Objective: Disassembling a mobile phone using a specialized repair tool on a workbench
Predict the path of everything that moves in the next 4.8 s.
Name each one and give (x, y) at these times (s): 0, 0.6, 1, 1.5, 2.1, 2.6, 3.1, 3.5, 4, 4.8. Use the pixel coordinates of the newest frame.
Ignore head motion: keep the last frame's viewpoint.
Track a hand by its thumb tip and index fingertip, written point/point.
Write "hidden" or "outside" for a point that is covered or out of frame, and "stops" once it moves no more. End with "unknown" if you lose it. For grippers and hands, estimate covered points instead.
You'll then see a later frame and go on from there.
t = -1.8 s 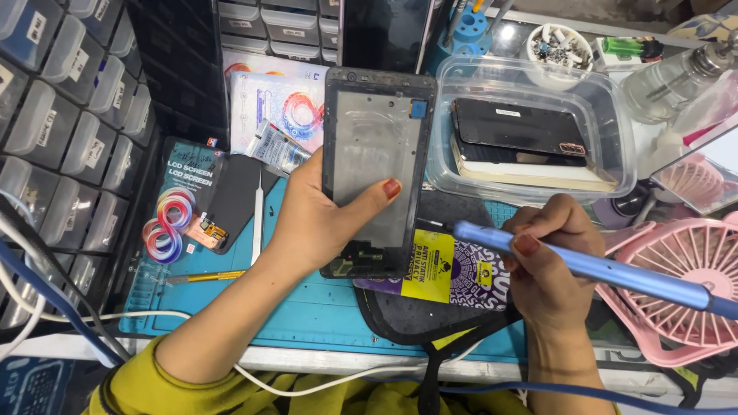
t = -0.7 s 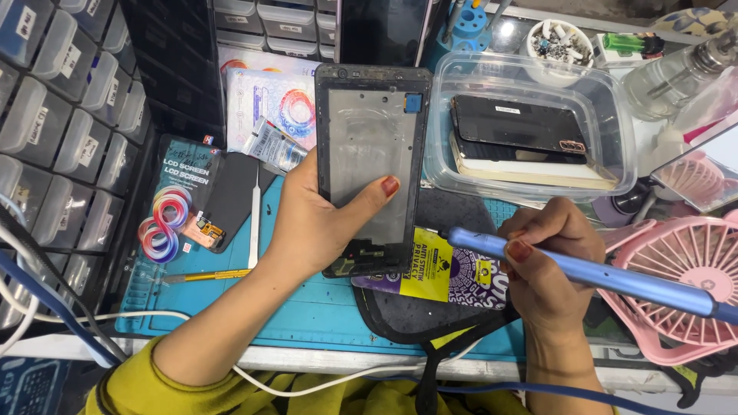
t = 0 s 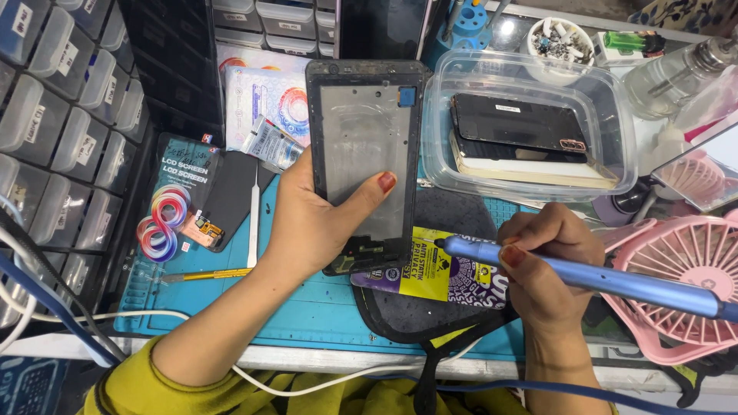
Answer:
black phone frame without screen: (366, 167) (362, 164) (378, 175) (381, 179) (380, 180) (358, 172) (360, 174) (346, 164) (346, 165) (366, 183)
blue corded rotary pen tool: (582, 274) (583, 275) (586, 272) (585, 279) (573, 284) (495, 316) (464, 306) (459, 307) (458, 308) (460, 299)
left hand: (386, 178)/(371, 155) (384, 176)/(366, 155) (394, 189)/(382, 162) (398, 192)/(385, 163) (397, 189)/(381, 168) (379, 172)/(367, 157) (380, 174)/(367, 160) (370, 166)/(357, 151) (369, 165)/(355, 149) (390, 187)/(378, 171)
right hand: (510, 249)/(524, 253) (509, 248)/(521, 253) (524, 239)/(537, 245) (525, 240)/(537, 246) (517, 239)/(535, 250) (456, 269)/(475, 274) (432, 266)/(461, 267) (430, 274)/(461, 268) (426, 275)/(456, 271) (430, 263)/(463, 266)

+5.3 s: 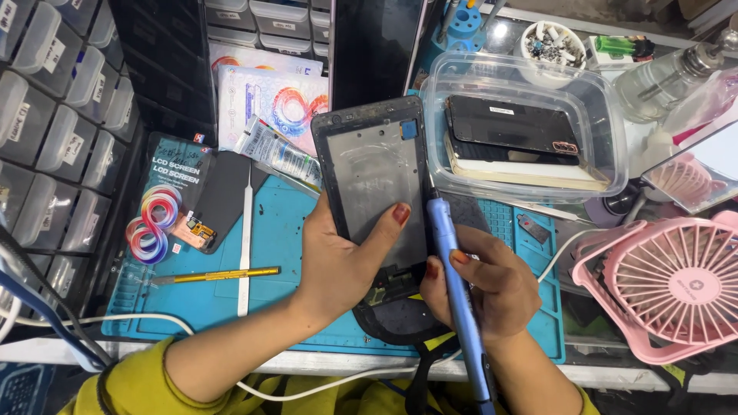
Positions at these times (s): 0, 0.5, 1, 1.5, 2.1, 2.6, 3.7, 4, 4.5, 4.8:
black phone frame without screen: (378, 202) (357, 185) (364, 189) (384, 208) (375, 199) (383, 207) (398, 229) (400, 233) (394, 230) (400, 235)
left hand: (400, 208)/(388, 187) (383, 192)/(368, 177) (387, 195)/(374, 180) (414, 213)/(395, 196) (399, 206)/(382, 184) (408, 213)/(392, 193) (418, 235)/(410, 212) (420, 241)/(414, 212) (417, 238)/(407, 203) (420, 245)/(413, 212)
right hand: (430, 260)/(465, 266) (422, 275)/(453, 275) (422, 269)/(455, 269) (437, 262)/(463, 266) (433, 263)/(455, 271) (440, 260)/(462, 267) (441, 261)/(475, 266) (444, 261)/(478, 265) (442, 270)/(478, 275) (442, 268)/(479, 272)

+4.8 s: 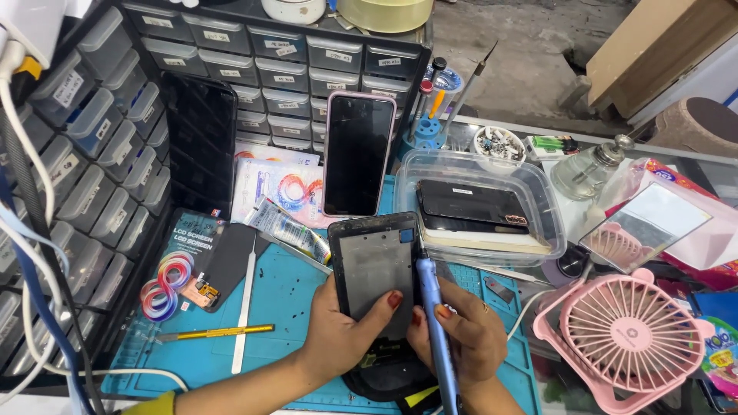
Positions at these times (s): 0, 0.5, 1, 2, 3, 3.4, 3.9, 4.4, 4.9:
black phone frame without screen: (379, 288) (383, 295) (383, 295) (391, 304) (394, 304) (396, 305) stops
left hand: (395, 295)/(390, 269) (400, 301)/(397, 276) (399, 303)/(395, 277) (406, 310)/(403, 284) (405, 310)/(396, 297) (406, 311)/(397, 296) (410, 313)/(405, 290) (411, 320)/(406, 298) (411, 321)/(404, 299)
right hand: (414, 314)/(442, 316) (418, 314)/(444, 314) (421, 314)/(443, 316) (409, 321)/(433, 318) (404, 318)/(421, 316) (402, 322)/(419, 315) (407, 318)/(425, 317) (405, 324)/(421, 315) (405, 327)/(422, 319)

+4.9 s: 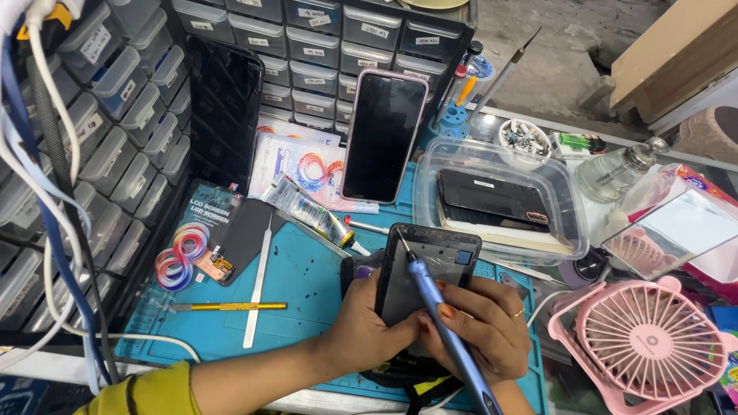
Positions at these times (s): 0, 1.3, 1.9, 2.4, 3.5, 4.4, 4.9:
black phone frame without screen: (419, 299) (417, 297) (418, 295) (418, 295) (428, 301) (465, 274) (438, 254)
blue corded rotary pen tool: (451, 334) (450, 333) (449, 331) (449, 331) (526, 329) (571, 294) (518, 346)
left hand: (430, 311)/(423, 289) (429, 311)/(424, 288) (429, 311)/(424, 287) (430, 311)/(426, 285) (437, 315)/(440, 282) (427, 336)/(442, 289) (412, 284)/(421, 264)
right hand: (426, 317)/(444, 311) (427, 313)/(443, 308) (424, 312)/(442, 305) (424, 313)/(440, 304) (504, 286)/(491, 264) (538, 252)/(566, 244) (500, 323)/(493, 301)

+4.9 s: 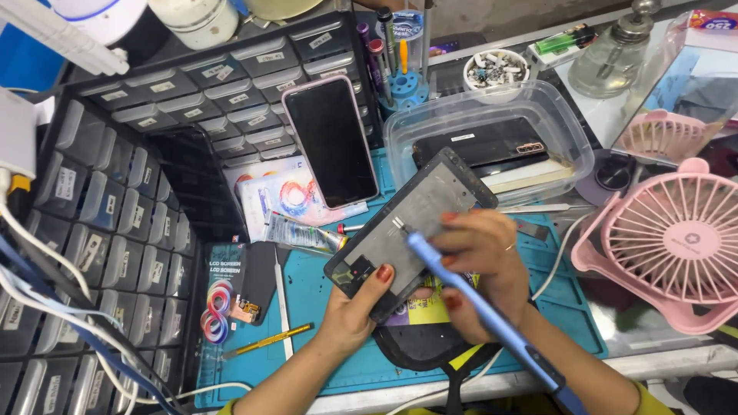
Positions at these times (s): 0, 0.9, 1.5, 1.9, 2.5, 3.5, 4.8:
blue corded rotary pen tool: (481, 307) (457, 318) (456, 313) (466, 306) (466, 300) (469, 294) (490, 273)
right hand: (453, 291)/(450, 268) (417, 303)/(412, 290) (410, 305)/(407, 291) (421, 284)/(422, 279) (422, 276)/(425, 270) (431, 265)/(435, 259) (452, 236)/(458, 237)

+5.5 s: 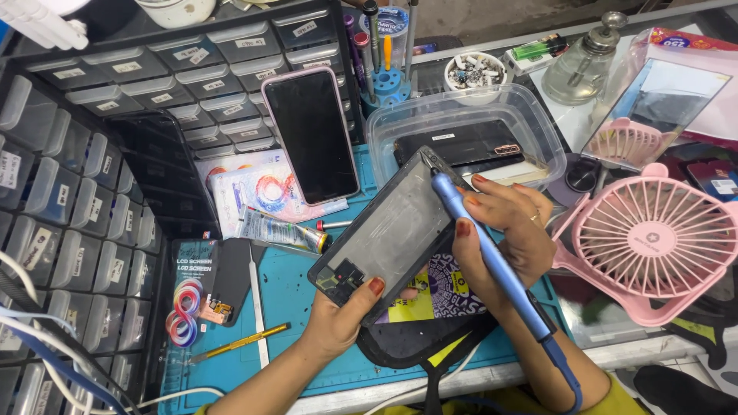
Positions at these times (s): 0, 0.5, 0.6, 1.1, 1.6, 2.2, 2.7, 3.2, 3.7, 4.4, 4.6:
black phone frame without screen: (392, 234) (393, 235) (399, 238) (410, 281) (398, 279) stops
blue corded rotary pen tool: (490, 254) (490, 256) (486, 258) (454, 295) (433, 306) stops
left hand: (382, 282)/(388, 241) (383, 287)/(393, 243) (366, 292)/(397, 249) (385, 284)/(395, 272) (340, 258)/(413, 253) stops
right hand: (459, 218)/(465, 214) (463, 222)/(472, 211) (457, 225)/(468, 213) (427, 282)/(429, 252) (392, 280)/(395, 274) (397, 283)/(397, 274) stops

